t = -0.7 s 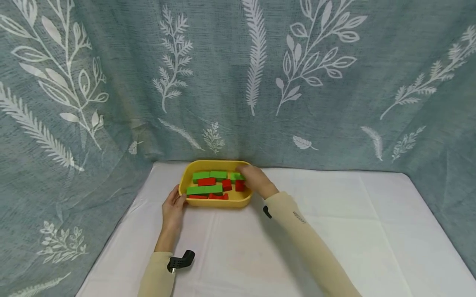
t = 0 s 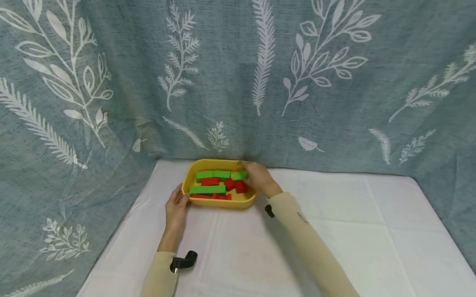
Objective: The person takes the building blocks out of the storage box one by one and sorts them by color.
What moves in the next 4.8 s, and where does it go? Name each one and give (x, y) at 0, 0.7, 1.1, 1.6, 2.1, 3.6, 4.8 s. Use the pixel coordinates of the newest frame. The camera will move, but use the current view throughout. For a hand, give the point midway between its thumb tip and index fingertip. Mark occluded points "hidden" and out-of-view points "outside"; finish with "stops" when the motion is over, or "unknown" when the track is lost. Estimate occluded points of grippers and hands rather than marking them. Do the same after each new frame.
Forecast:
green rectangular block: (239, 176) (266, 169) (283, 180) stops
green rectangular block: (216, 189) (216, 189) (216, 189) (216, 189) (216, 189) (251, 175) (307, 185)
right hand: (232, 171) (260, 164) (275, 173) (276, 177) (240, 171) (247, 172) (301, 180)

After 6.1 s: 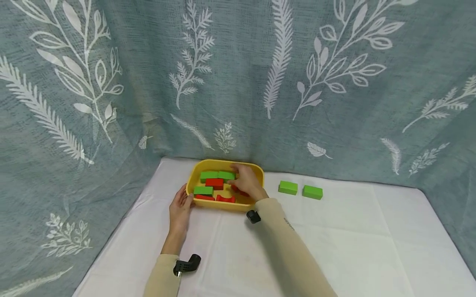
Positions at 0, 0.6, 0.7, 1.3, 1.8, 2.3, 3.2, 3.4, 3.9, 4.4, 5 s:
green rectangular block: (227, 176) (229, 173) (232, 171) (287, 174) (337, 189) (340, 195) stops
green rectangular block: (203, 191) (203, 191) (203, 191) (203, 191) (203, 191) (203, 191) (203, 191) (203, 191) (203, 191) (204, 190) (220, 183)
right hand: (220, 174) (223, 170) (226, 169) (282, 169) (330, 184) (332, 191) (302, 171) (267, 173) (203, 187) (200, 188) (217, 178)

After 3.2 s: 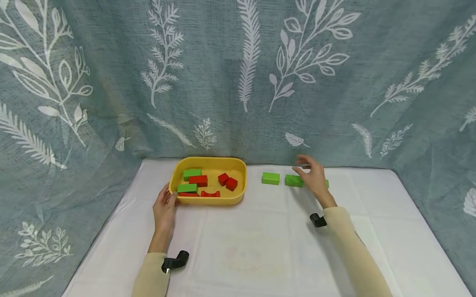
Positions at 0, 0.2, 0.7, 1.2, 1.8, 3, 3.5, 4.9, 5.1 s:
green rectangular block: (187, 188) (187, 188) (187, 188) (187, 188) (203, 180) (325, 172) (342, 185) stops
right hand: (282, 162) (248, 166) (186, 185) (183, 186) (200, 175) (320, 170) (336, 182) (206, 162) (196, 166)

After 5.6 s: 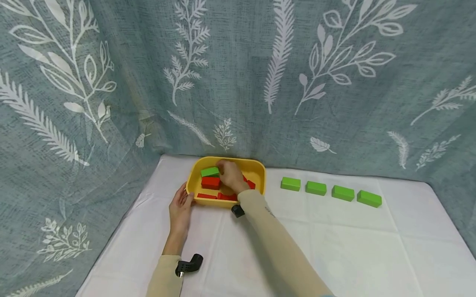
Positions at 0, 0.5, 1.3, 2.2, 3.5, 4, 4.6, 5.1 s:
green rectangular block: (210, 172) (208, 175) (249, 163) (382, 187) (404, 206) stops
red cube block: (251, 185) (251, 185) (251, 185) (251, 185) (251, 185) (251, 185) (248, 187) (260, 178)
right hand: (209, 170) (205, 169) (247, 158) (373, 185) (394, 195) (271, 180) (240, 181) (253, 173)

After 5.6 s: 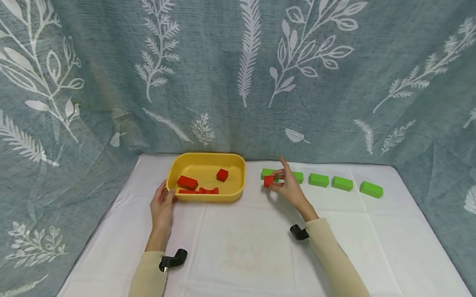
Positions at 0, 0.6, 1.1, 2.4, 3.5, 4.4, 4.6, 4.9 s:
red cube block: (222, 175) (222, 175) (222, 175) (270, 174) (288, 190) stops
right hand: (264, 171) (263, 178) (228, 172) (259, 171) (275, 177) (208, 184) (204, 186) (203, 185)

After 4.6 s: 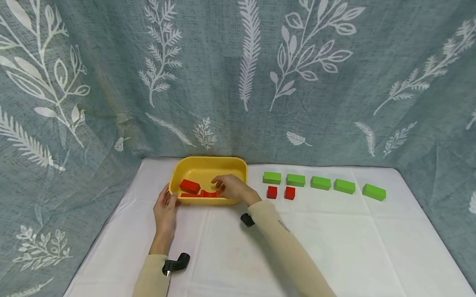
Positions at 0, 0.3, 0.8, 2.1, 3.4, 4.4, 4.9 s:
red arch block: (210, 194) (210, 194) (222, 184) (313, 196) stops
red rectangular block: (190, 186) (190, 186) (190, 186) (190, 186) (189, 186) (239, 176) (327, 184)
right hand: (207, 189) (205, 188) (220, 178) (307, 190) (186, 183) (237, 172) (321, 180)

